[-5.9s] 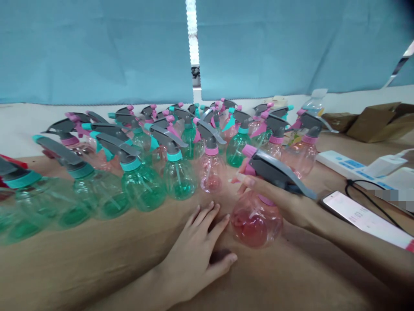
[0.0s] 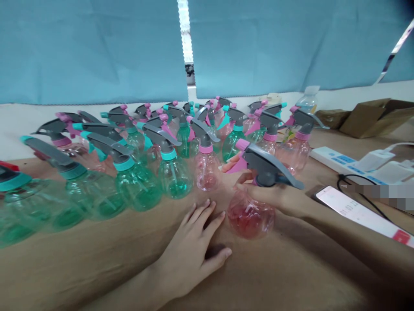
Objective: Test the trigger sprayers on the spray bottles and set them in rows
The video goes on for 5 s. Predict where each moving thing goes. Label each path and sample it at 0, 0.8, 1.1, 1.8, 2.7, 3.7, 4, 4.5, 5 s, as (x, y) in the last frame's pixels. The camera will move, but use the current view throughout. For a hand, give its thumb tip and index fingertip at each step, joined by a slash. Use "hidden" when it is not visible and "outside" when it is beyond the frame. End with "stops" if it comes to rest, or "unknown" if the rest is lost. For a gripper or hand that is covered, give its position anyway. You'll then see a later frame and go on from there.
pink spray bottle with grey trigger head: (253, 200) (257, 200) (262, 203) hidden (261, 198) (243, 156) (241, 151) stops
right hand: (240, 190)/(241, 185) (249, 190)/(247, 186) (249, 188)/(250, 180) unknown

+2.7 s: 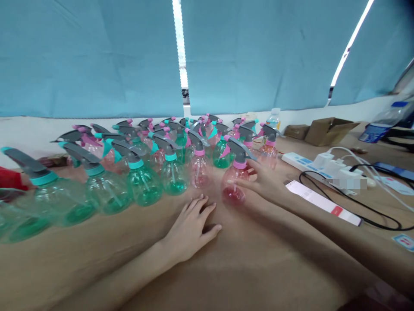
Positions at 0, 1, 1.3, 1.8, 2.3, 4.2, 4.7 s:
pink spray bottle with grey trigger head: (236, 177) (226, 155) (224, 151) stops
pink spray bottle with grey trigger head: (246, 147) (246, 147) (246, 147) (246, 147) (246, 147) (236, 208) (224, 193)
left hand: (219, 227)/(215, 206) (217, 226)/(219, 207) (223, 222)/(224, 205) (225, 220)/(227, 204) (225, 220)/(227, 204) (227, 244)/(223, 202) (216, 238)/(211, 203)
right hand: (232, 181)/(237, 169) (221, 162)/(227, 147) (231, 164)/(236, 152) (223, 165)/(231, 154) (236, 158)/(243, 151) (219, 187)/(218, 189) (209, 175)/(214, 177)

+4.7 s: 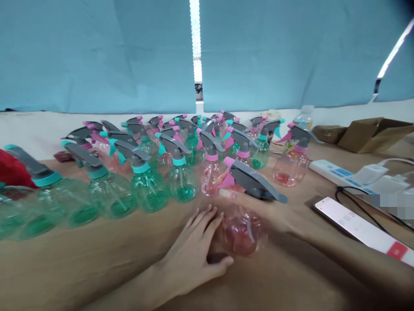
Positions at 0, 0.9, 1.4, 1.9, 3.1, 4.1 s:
left hand: (228, 263)/(223, 217) (229, 262)/(225, 224) stops
right hand: (226, 194)/(231, 194) (227, 193)/(225, 196) (227, 192)/(228, 197) (228, 194)/(228, 193) (235, 196)/(231, 197) (230, 196)/(231, 198)

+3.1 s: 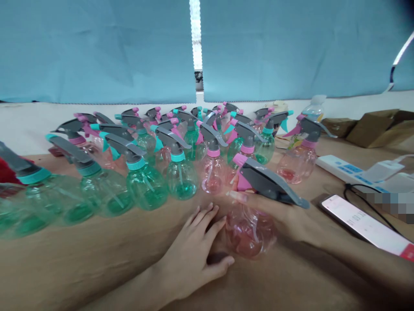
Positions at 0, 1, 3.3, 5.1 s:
pink spray bottle with grey trigger head: (254, 219) (253, 218) (252, 213) (255, 209)
right hand: (239, 197)/(234, 197) (233, 196)/(234, 197) (235, 196)/(234, 196) (250, 193)/(259, 195)

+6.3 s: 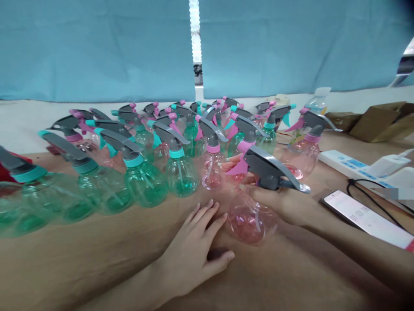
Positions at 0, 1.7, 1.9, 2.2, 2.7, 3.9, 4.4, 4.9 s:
pink spray bottle with grey trigger head: (256, 206) (255, 219) (255, 220) (256, 215) (300, 178) (282, 146) stops
pink spray bottle with grey trigger head: (305, 152) (305, 152) (305, 152) (305, 152) (305, 152) (317, 143) (312, 144) (359, 151)
left hand: (233, 257)/(227, 218) (232, 254)/(226, 219) (232, 255)/(226, 219) (232, 253)/(227, 218) (263, 250)/(256, 218) (293, 231)/(288, 207) (304, 225)/(301, 205) (303, 225)/(299, 201)
right hand: (248, 190)/(257, 193) (231, 197)/(235, 183) (231, 205)/(234, 182) (242, 225)/(245, 195) (293, 186)/(300, 167) (309, 147)/(308, 149) (309, 129)/(306, 128) (348, 135)/(343, 135)

